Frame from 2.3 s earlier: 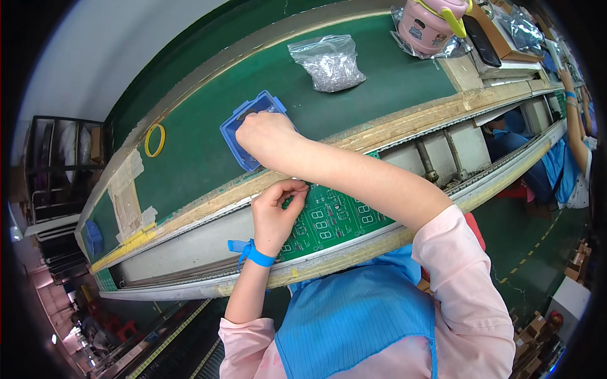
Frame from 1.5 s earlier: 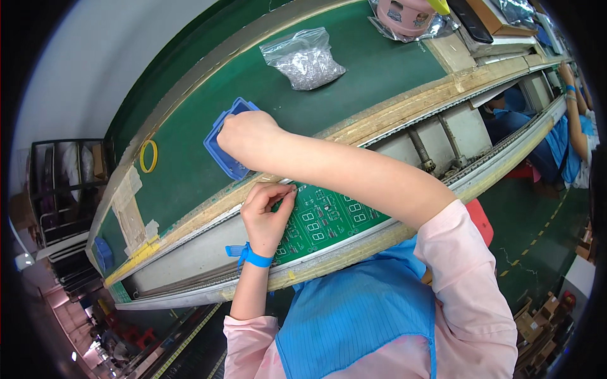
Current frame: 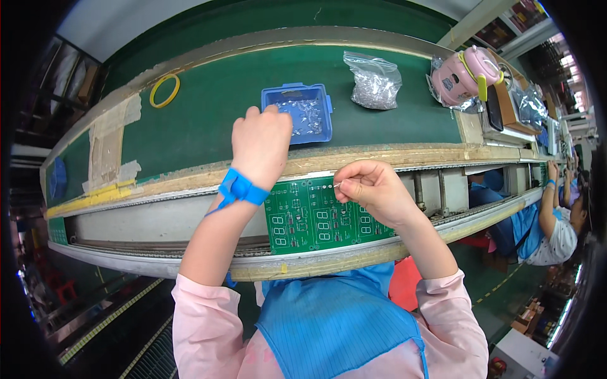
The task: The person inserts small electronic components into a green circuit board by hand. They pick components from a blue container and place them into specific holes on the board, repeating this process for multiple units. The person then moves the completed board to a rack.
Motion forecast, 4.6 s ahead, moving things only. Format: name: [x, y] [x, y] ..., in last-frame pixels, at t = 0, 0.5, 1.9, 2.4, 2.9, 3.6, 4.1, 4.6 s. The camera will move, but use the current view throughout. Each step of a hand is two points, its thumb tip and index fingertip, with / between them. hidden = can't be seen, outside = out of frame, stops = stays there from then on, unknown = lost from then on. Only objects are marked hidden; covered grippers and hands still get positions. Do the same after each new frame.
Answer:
small clear LED: [337, 185] [330, 201] [322, 186] [322, 185] hidden hidden hidden hidden
small clear LED: hidden hidden [296, 197] [297, 192] [299, 197] [303, 195] [312, 211] [307, 185]
left hand: [270, 134]/[278, 127] [276, 133]/[280, 126] [292, 199]/[291, 192] [291, 199]/[294, 190] [291, 202]/[295, 195] [297, 200]/[297, 188] [305, 217]/[303, 203] [299, 191]/[301, 183]
right hand: [343, 184]/[334, 179] [339, 203]/[336, 193] [330, 188]/[330, 181] [330, 186]/[331, 180] [329, 188]/[319, 174] [281, 131]/[277, 123] [276, 130]/[273, 122] [275, 129]/[272, 121]

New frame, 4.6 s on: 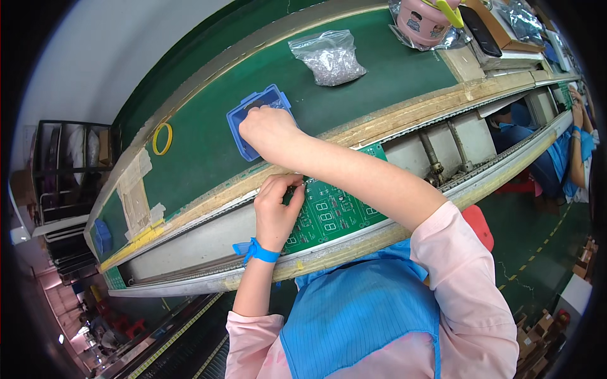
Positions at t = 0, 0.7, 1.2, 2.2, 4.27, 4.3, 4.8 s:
green circuit board: [336, 201] [336, 201] [365, 190] [372, 187] stops
small clear LED: hidden [299, 171] [361, 180] [336, 181] hidden hidden hidden
small clear LED: hidden hidden hidden hidden [286, 188] [285, 188] [306, 185]
left hand: [299, 189]/[297, 180] [305, 190]/[302, 177] [326, 192]/[306, 148] [262, 135]/[267, 131] [284, 196]/[281, 185] [285, 196]/[281, 186] [301, 191]/[299, 186]
right hand: [260, 138]/[256, 132] [315, 171]/[310, 165] [368, 181]/[359, 175] [343, 181]/[344, 179] [265, 137]/[261, 132] stops

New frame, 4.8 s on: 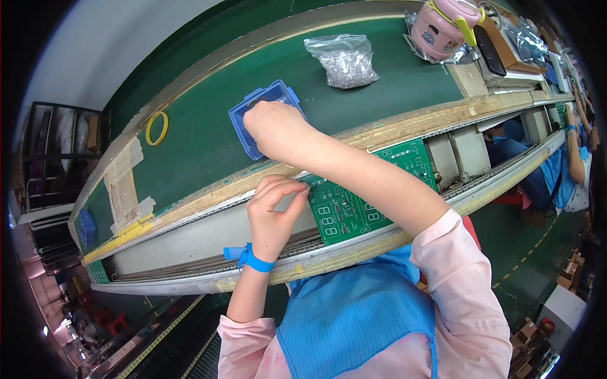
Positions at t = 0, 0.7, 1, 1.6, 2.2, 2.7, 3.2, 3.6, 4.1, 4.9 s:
small clear LED: hidden [332, 149] [344, 163] [354, 180] [333, 208] [321, 182] stops
left hand: [303, 193]/[302, 188] [311, 190]/[312, 185] [312, 187]/[314, 182] [277, 151]/[272, 138] [264, 141]/[267, 140] [268, 131]/[269, 130] [259, 136]/[259, 136] [270, 133]/[274, 134] [273, 131]/[278, 129] [279, 132]/[283, 130]
right hand: [267, 134]/[265, 133] [343, 152]/[337, 146] [355, 164]/[349, 160] [362, 182]/[353, 174] [346, 208]/[338, 201] [332, 180]/[326, 176] [326, 182]/[318, 174] [327, 181]/[321, 173] [328, 181]/[324, 176] [327, 182]/[322, 180]

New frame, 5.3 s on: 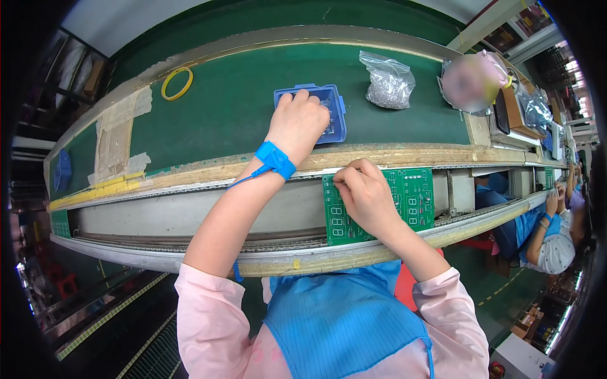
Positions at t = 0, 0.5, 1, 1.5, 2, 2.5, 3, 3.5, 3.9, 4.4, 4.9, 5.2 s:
green circuit board: [381, 206] [381, 206] [384, 203] [384, 201] [389, 199] [393, 198] [397, 197] [402, 198] [407, 199] [410, 199] [480, 198] [514, 195]
small clear LED: hidden hidden [321, 185] [317, 187] [314, 185] [312, 184] [316, 185] [328, 185] [336, 181] hidden hidden hidden
left hand: [306, 122]/[313, 119] [317, 124]/[317, 118] [312, 189]/[317, 179] [310, 191]/[312, 182] [308, 189]/[308, 182] [306, 189]/[303, 181] [310, 189]/[311, 185] [316, 189]/[324, 182] [321, 188]/[333, 177] [296, 208]/[290, 186] [291, 220]/[285, 209] [290, 219]/[285, 210]
right hand: [342, 185]/[341, 180] [340, 189]/[332, 175] [343, 235]/[343, 225] [336, 251]/[335, 240] [336, 251]/[336, 240] [335, 252]/[335, 240] [336, 253]/[336, 241] [335, 250]/[335, 239] [335, 247]/[335, 237] [321, 237]/[327, 234] [399, 217]/[401, 213] [469, 202]/[469, 202]

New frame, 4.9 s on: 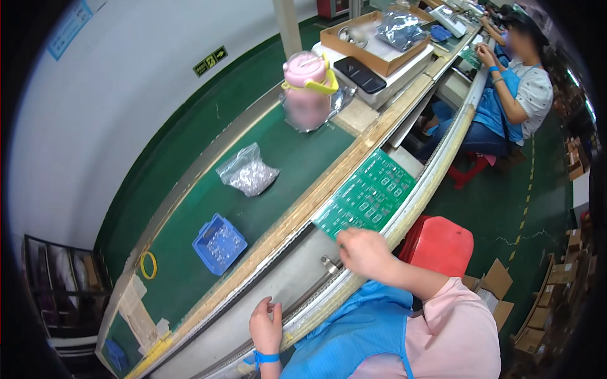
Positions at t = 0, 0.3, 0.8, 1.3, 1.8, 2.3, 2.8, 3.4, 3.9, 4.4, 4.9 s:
green circuit board: [366, 197] [424, 138] [438, 131] hidden hidden hidden hidden hidden hidden hidden hidden
left hand: [278, 305]/[270, 300] [276, 305]/[270, 301] [290, 304]/[289, 306] [276, 350]/[267, 349] outside/[288, 375] [272, 378]/[276, 372] [273, 378]/[274, 373] [277, 373]/[279, 369] [282, 369]/[280, 367] [287, 372]/[288, 370] outside/[282, 376]
right hand: [347, 248]/[347, 244] [409, 172]/[409, 172] [323, 273]/[332, 270] [303, 278]/[313, 271] [305, 276]/[319, 270] [321, 256]/[332, 248] [327, 251]/[338, 243] [332, 246]/[343, 240] [330, 250]/[342, 243] [327, 253]/[340, 247] [326, 255]/[338, 248]

